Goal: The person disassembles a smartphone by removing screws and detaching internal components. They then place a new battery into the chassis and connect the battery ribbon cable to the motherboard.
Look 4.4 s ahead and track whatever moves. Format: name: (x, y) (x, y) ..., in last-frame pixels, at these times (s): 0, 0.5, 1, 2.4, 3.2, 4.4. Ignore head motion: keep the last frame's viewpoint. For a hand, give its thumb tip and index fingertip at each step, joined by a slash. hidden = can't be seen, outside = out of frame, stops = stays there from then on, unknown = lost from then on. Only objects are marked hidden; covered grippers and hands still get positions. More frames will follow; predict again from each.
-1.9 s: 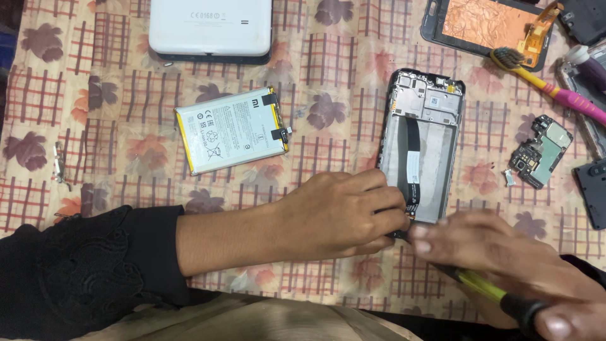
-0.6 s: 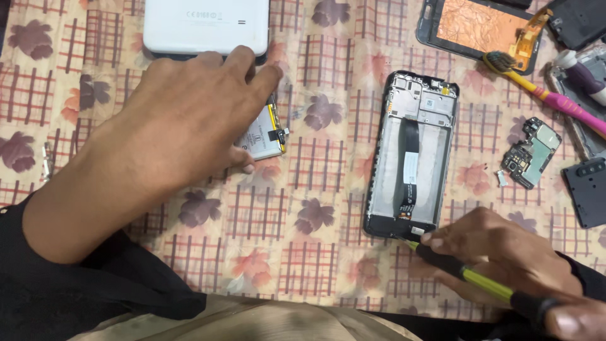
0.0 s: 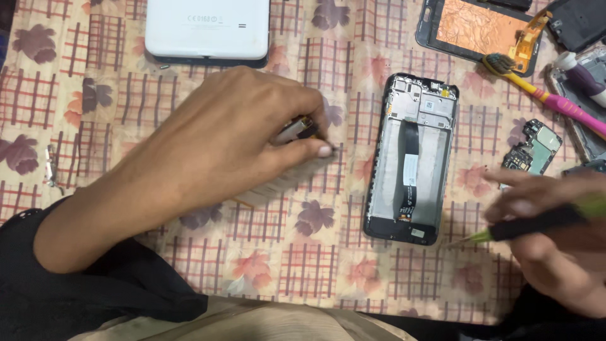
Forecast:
white Mi phone battery: (284, 161) (374, 151) (359, 99) (410, 183) (422, 225) (413, 171)
green and black screwdriver: (549, 219) (476, 201) (455, 222) hidden (494, 142) (460, 87)
phone motherboard: (532, 150) (532, 150) (532, 150) (532, 150) (438, 143) (427, 93)
open smartphone chassis: (411, 158) (411, 158) (411, 158) (412, 169) (417, 209) (414, 157)
left hand: (316, 142)/(307, 129) (360, 113)/(363, 97) (320, 74)/(322, 57) (389, 198)/(396, 156) (380, 292)/(403, 220) (373, 234)/(402, 165)
right hand: (498, 270)/(554, 229) (462, 239)/(507, 133) (455, 258)/(472, 146) (545, 175)/(529, 114) (475, 153)/(470, 137) (447, 96)/(445, 74)

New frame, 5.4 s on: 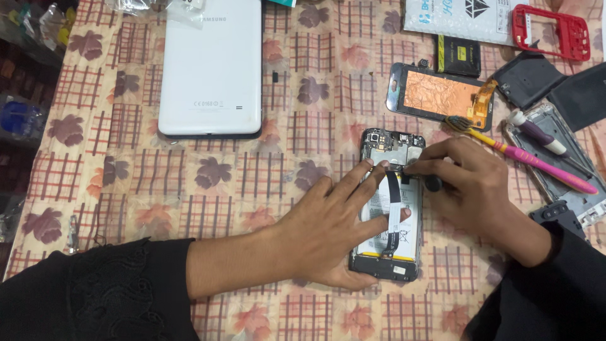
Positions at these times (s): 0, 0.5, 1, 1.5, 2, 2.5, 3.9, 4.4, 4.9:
green and black screwdriver: (433, 183) (434, 186) (440, 190) (441, 198) (450, 223) (447, 224) (450, 232) stops
phone motherboard: (392, 150) (393, 152) (392, 150) (393, 152) (402, 156) (405, 158) stops
open smartphone chassis: (388, 205) (388, 208) (387, 205) (387, 208) (387, 212) (389, 215) (391, 220) stops
left hand: (369, 283)/(390, 211) (371, 286)/(397, 214) (368, 285)/(376, 219) (369, 288)/(383, 212) (384, 189)/(386, 167) (372, 186)/(388, 171) (376, 189)/(391, 173) (379, 189)/(394, 174) (367, 190)/(386, 172)
right hand: (430, 180)/(412, 166) (435, 184)/(413, 169) (436, 177)/(414, 167) (430, 183)/(407, 171) (413, 197)/(401, 193) (418, 202)/(399, 199) (423, 203)/(407, 199) (426, 207)/(408, 199) (425, 210)/(408, 200)

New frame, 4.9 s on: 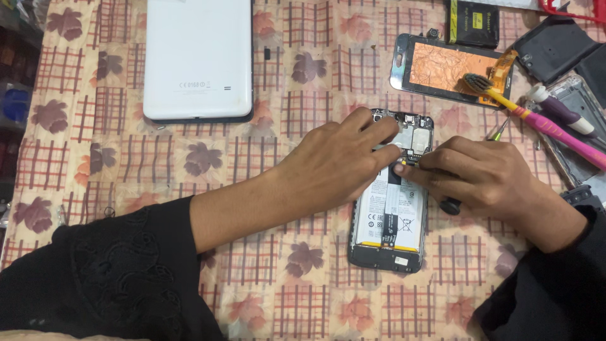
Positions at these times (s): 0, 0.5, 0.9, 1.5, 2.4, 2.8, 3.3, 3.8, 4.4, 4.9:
green and black screwdriver: (453, 203) (450, 204) (445, 203) (446, 207) (441, 206) (442, 206) (441, 205) (441, 205) (442, 205) (443, 166)
phone motherboard: (405, 134) (409, 137) (406, 137) (403, 138) (398, 137) (399, 138) (397, 137) (398, 138) (400, 138) (395, 140)
left hand: (367, 164)/(385, 146) (371, 164)/(387, 142) (371, 163)/(394, 145) (368, 158)/(394, 124) (368, 156)/(396, 108) (368, 154)/(384, 116) (366, 150)/(385, 115) (367, 153)/(392, 112) (385, 165)/(392, 114) (390, 165)/(390, 113)
right hand: (424, 184)/(408, 174) (422, 183)/(405, 175) (419, 183)/(399, 173) (418, 183)/(402, 174) (415, 186)/(397, 174) (414, 185)/(398, 174) (414, 186)/(398, 174) (415, 187)/(398, 175) (418, 189)/(399, 175) (434, 158)/(418, 129)

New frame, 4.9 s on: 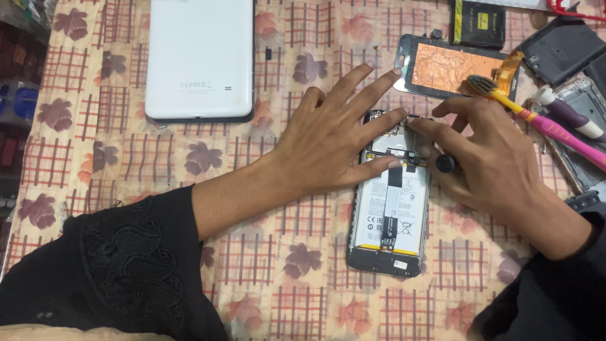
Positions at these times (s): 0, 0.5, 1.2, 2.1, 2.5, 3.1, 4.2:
green and black screwdriver: (446, 164) (446, 166) (443, 163) (477, 179) (501, 176) (474, 190) (456, 251)
phone motherboard: (398, 138) (396, 139) (395, 141) (402, 119) stops
open smartphone chassis: (391, 193) (393, 193) (389, 195) (388, 186) (389, 182) (391, 183) (392, 177)
left hand: (393, 163)/(393, 111) (394, 165)/(394, 111) (394, 168)/(392, 112) (378, 150)/(390, 113) (378, 183)/(399, 131) (380, 191)/(397, 132) (371, 207)/(398, 125)
right hand: (438, 156)/(421, 127) (431, 159)/(418, 126) (435, 159)/(417, 128) (439, 194)/(471, 117) (473, 189)/(510, 143) (448, 217)/(504, 178) (443, 263)/(466, 243)

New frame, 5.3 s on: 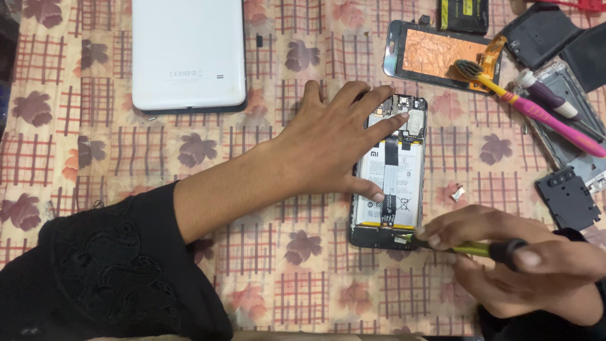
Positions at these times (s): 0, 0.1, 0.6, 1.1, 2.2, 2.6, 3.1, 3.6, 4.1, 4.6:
green and black screwdriver: (464, 247) (461, 246) (471, 254) (459, 264) (497, 267) (492, 260) (491, 264) (474, 258) (454, 234) (458, 235)
left hand: (371, 203)/(396, 115) (372, 203)/(397, 115) (372, 203)/(400, 113) (372, 203)/(398, 113) (380, 235)/(371, 228) (360, 222)/(359, 213) (373, 221)/(367, 220) (372, 217)/(367, 216) (366, 218)/(365, 213) (364, 220)/(365, 213)
right hand: (452, 264)/(514, 245) (455, 264)/(523, 254) (447, 265)/(478, 247) (444, 281)/(462, 249) (473, 279)/(474, 250) (467, 273)/(495, 245) (465, 274)/(529, 266) (464, 274)/(447, 250) (440, 237)/(478, 213) (444, 239)/(485, 212)

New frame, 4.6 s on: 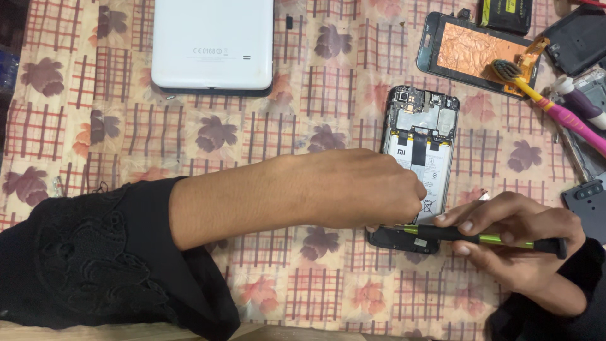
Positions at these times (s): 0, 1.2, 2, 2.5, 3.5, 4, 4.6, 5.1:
green and black screwdriver: (481, 238) (504, 261) (500, 280) (487, 274) (478, 272) (485, 276) (487, 285) (485, 282)
left hand: (383, 214)/(385, 207) (384, 215)/(378, 208) (394, 234)/(412, 241) (390, 236)/(407, 240) (385, 235)/(409, 240) stops
right hand: (464, 240)/(514, 217) (485, 263)/(499, 235) (500, 291)/(490, 265) (505, 293)/(481, 257) (456, 291)/(516, 280) (455, 288)/(488, 265) (462, 286)/(445, 254) (468, 284)/(462, 261)

